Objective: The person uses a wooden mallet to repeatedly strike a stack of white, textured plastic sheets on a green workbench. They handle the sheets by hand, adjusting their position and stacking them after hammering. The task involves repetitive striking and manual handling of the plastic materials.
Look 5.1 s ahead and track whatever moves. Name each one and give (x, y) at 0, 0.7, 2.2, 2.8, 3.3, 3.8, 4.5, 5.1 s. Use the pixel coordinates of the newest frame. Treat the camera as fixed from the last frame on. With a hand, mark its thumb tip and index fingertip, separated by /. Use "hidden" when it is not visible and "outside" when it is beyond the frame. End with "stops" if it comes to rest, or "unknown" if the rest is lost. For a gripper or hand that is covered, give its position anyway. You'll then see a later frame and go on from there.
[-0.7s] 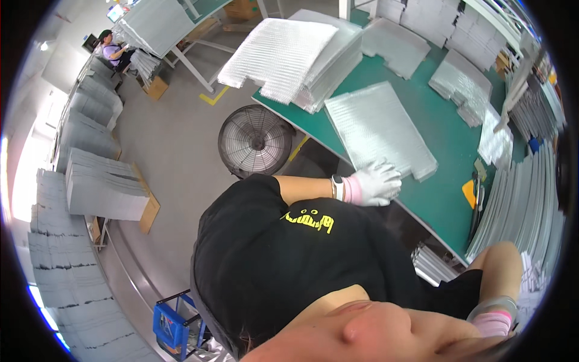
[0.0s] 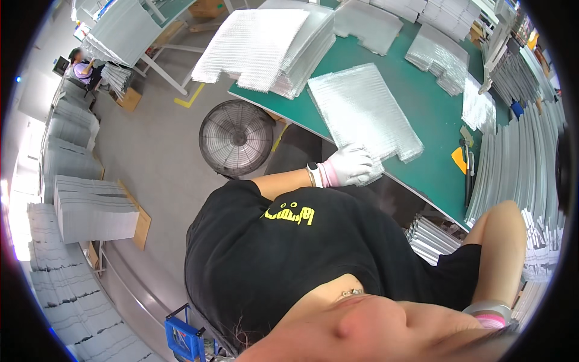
notched silvery mesh sheet: (364, 119) (362, 118) (361, 139) (367, 148) (364, 146) (378, 138) (355, 159) (368, 134)
left hand: (365, 180)/(369, 171) (352, 197)/(371, 177) (327, 164)/(328, 152) (327, 163)/(331, 153) (322, 159)/(329, 150) (334, 107)/(341, 92) (320, 161)/(322, 140) (322, 152)/(325, 132)
right hand: (467, 265)/(482, 225) (475, 241)/(484, 209) (394, 180)/(411, 167) (394, 182)/(388, 174) (392, 177)/(382, 171) (430, 113)/(428, 102) (383, 196)/(394, 184) (395, 190)/(395, 174)

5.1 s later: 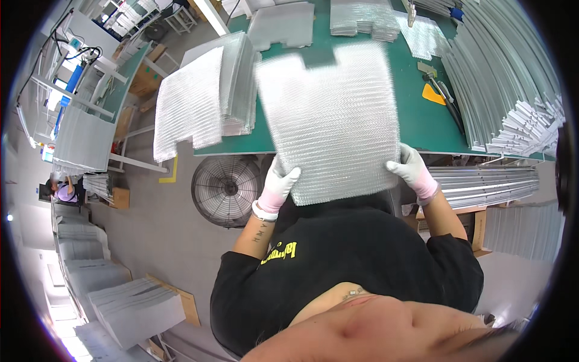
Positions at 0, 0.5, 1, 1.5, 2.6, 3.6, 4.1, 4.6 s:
notched silvery mesh sheet: (333, 127) (332, 124) (306, 115) (299, 89) (197, 109) (172, 78) (327, 42) (366, 4)
small stack of notched white mesh sheets: (190, 102) (190, 102) (190, 102) (190, 102) hidden (178, 83) (327, 47) (365, 8)
left hand: (301, 166)/(295, 146) (282, 153)/(285, 140) (260, 121)/(236, 76) (250, 98)/(243, 78) (165, 123)/(170, 124) (125, 123)/(132, 108) (281, 51)/(275, 45) (341, 9)/(333, 8)
right hand: (386, 163)/(379, 148) (383, 144)/(374, 124) (407, 61)/(377, 39) (333, 23)/outside (217, 103)/(224, 73) (225, 57)/(217, 49) (375, 44)/(373, 34) (401, 20)/(407, 13)

